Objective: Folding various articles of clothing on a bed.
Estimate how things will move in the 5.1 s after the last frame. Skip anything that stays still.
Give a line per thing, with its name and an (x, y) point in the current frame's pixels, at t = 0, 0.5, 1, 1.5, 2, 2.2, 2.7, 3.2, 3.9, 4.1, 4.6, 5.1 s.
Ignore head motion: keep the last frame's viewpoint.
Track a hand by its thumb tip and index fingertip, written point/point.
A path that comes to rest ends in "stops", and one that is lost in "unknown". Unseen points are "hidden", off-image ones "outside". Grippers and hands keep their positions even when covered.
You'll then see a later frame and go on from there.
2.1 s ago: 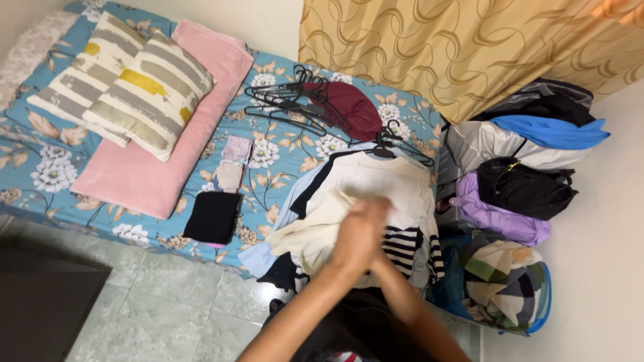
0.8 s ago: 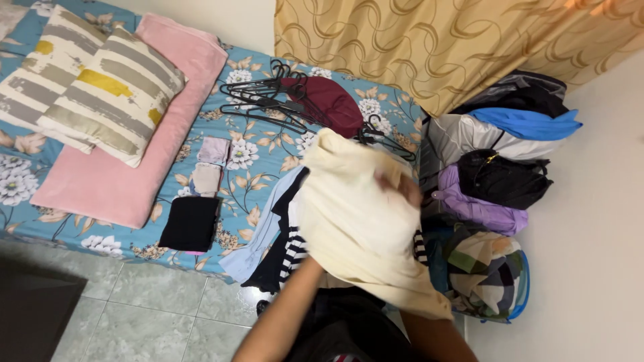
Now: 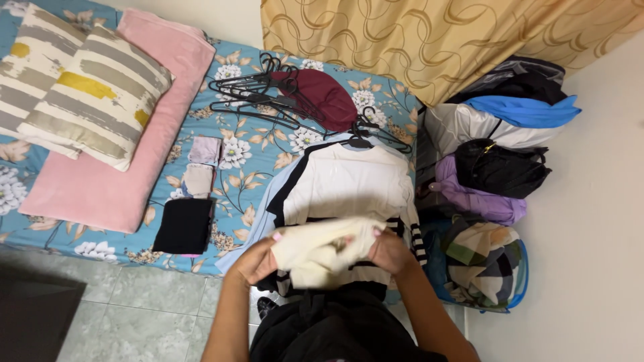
cream T-shirt with green lettering: (324, 249) (324, 206) (330, 195) (326, 204) (328, 218) (329, 216) (341, 208) (346, 215) (341, 203) (343, 204) (346, 203) (329, 186)
left hand: (277, 232)/(292, 230) (255, 198)/(260, 183) (250, 168)/(234, 159) (258, 179)/(260, 154) (259, 171)/(261, 150) (261, 180)/(257, 168) (272, 169)/(273, 158) (290, 184)/(272, 186) (346, 181)/(342, 177) (348, 181)/(346, 177) (357, 206)/(351, 187) (301, 218)/(296, 204)
right hand: (367, 233)/(351, 229) (393, 198)/(385, 189) (424, 168)/(439, 141) (410, 187)/(421, 183) (403, 189)/(401, 188) (411, 183)/(412, 180) (407, 182)/(403, 179) (402, 200)/(408, 185) (352, 178)/(355, 160) (352, 182)/(352, 157) (351, 200)/(350, 190) (333, 192)/(336, 183)

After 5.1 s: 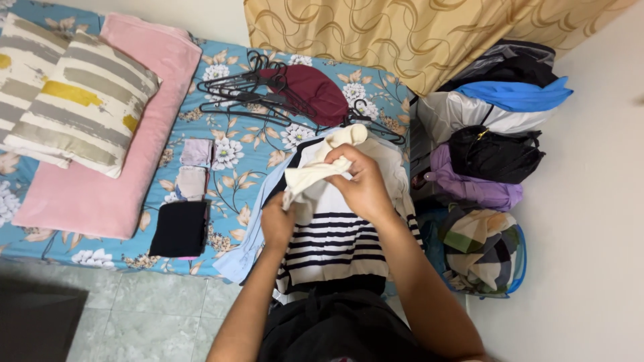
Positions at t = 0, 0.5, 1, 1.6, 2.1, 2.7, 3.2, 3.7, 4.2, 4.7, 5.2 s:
cream T-shirt with green lettering: (320, 173) (336, 205) (347, 226) (358, 226) (346, 219) (316, 220) (321, 222) (318, 229) (303, 214) stops
left hand: (295, 207)/(290, 193) (308, 241)/(309, 219) (307, 239)/(288, 239) (277, 238)/(279, 238) (279, 236)/(275, 233) (302, 225)/(289, 230) (295, 225)/(282, 215) (323, 235)/(319, 221) (295, 211)/(303, 214) (290, 220)/(285, 214) (292, 231)/(297, 210)
right hand: (323, 177)/(325, 168) (406, 201)/(414, 213) (418, 243)/(421, 233) (443, 243)/(444, 233) (412, 240)/(405, 219) (326, 241)/(334, 224) (350, 245)/(358, 248) (355, 250)/(356, 251) (309, 234)/(320, 211) (310, 258)/(303, 237) (312, 245)/(311, 228)

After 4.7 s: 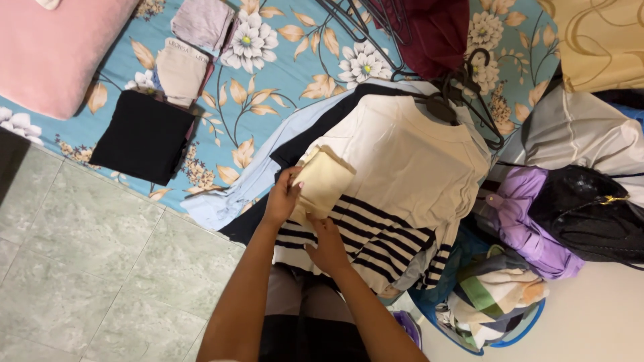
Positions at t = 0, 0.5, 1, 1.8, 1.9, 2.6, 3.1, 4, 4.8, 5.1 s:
cream T-shirt with green lettering: (322, 184) (323, 183) (318, 188) (325, 187) (326, 187) (327, 185) (331, 185) (332, 183) (277, 172) (241, 146)
left hand: (303, 183)/(300, 170) (299, 200)/(318, 177) (299, 203)/(288, 198) (282, 204)/(283, 208) (290, 203)/(288, 209) (329, 217)/(326, 225) (317, 239)/(312, 242) (322, 199)/(303, 187) (259, 157)/(247, 145) (223, 127)/(203, 111)
right hand: (306, 248)/(309, 216) (315, 229)/(323, 209) (333, 185)/(340, 176) (351, 149)/(359, 152) (346, 149)/(352, 150) (363, 176)/(366, 173) (376, 168)/(378, 164) (356, 165)/(379, 162) (283, 179)/(284, 168) (244, 170)/(259, 120)

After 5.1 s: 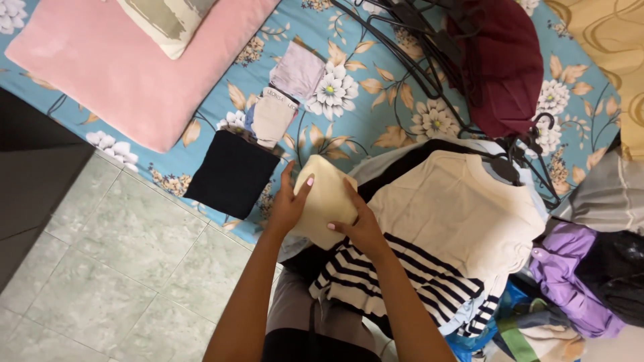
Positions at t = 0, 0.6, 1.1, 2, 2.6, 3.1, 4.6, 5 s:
cream T-shirt with green lettering: (324, 201) (309, 165) (304, 178) (312, 158) (318, 141) (268, 188) (263, 182) (263, 182)
white sweater with dark stripes: (428, 239) (428, 239) (428, 239) (428, 239) (428, 239) (428, 239) (428, 239) (411, 239)
black plastic hanger: (504, 169) (504, 169) (504, 169) (504, 169) (504, 169) (504, 169) (504, 169) (498, 203)
left hand: (311, 182)/(290, 162) (301, 161)/(289, 149) (293, 171)/(276, 175) (292, 137)/(289, 147) (297, 124)/(294, 136) (242, 205)/(242, 205) (435, 236)/(434, 236) (436, 234)/(429, 223)
right hand: (328, 226)/(345, 180) (314, 207)/(324, 170) (316, 183)/(316, 193) (328, 159)/(334, 164) (336, 133)/(336, 134) (280, 166)/(278, 162) (480, 183)/(510, 169) (498, 199)/(510, 197)

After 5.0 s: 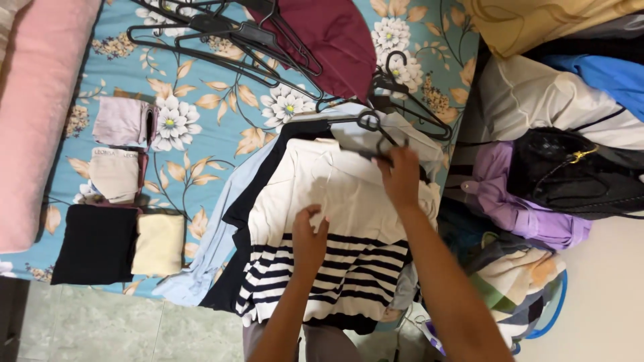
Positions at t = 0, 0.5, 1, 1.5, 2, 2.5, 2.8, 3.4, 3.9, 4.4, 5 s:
white sweater with dark stripes: (337, 226) (345, 261) (339, 272) (329, 269) (320, 266) (313, 263) (309, 262) (328, 269) (383, 316) outside outside
black plastic hanger: (387, 161) (395, 267) (386, 262) (391, 199) (327, 132) (282, 48) (265, 53) stops
left hand: (328, 218)/(320, 210) (339, 251)/(342, 243) (307, 280)/(312, 265) (294, 281)/(277, 279) unknown
right hand: (376, 160)/(386, 153) (413, 271)/(408, 262) (433, 266)/(430, 258) (420, 227)/(422, 228) (336, 122)/(343, 124) (281, 66)/(286, 72) (282, 217)/(275, 196) (357, 264)/(351, 252) outside/(542, 307) outside outside

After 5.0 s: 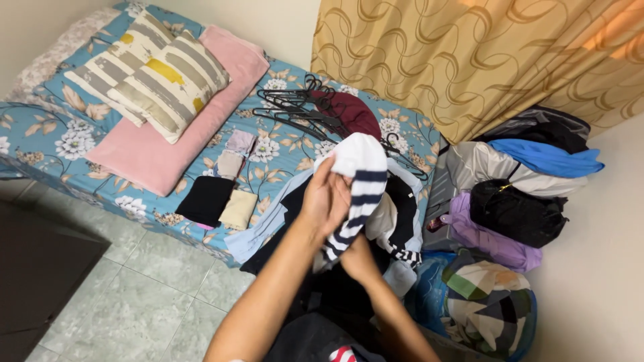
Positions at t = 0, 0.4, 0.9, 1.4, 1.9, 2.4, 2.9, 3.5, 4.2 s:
white sweater with dark stripes: (357, 199) (336, 227) (324, 228) (331, 235) (331, 242) (336, 254) (338, 237) (356, 226) (369, 231)
left hand: (333, 155)/(358, 151) (335, 247)/(341, 225) (315, 221)/(328, 221) (324, 227)/(336, 232) (313, 221)/(320, 226) (311, 219)/(324, 227) (400, 304)/(408, 303) (349, 227)/(319, 194) (349, 258)/(326, 265)
right hand: (336, 231)/(337, 215) (366, 198)/(355, 196) (325, 231)/(329, 224) (345, 227)/(344, 225) (370, 228)/(366, 233) (379, 229)/(376, 232) (352, 241)/(350, 237) (366, 237)/(365, 231) (366, 223)/(365, 216)

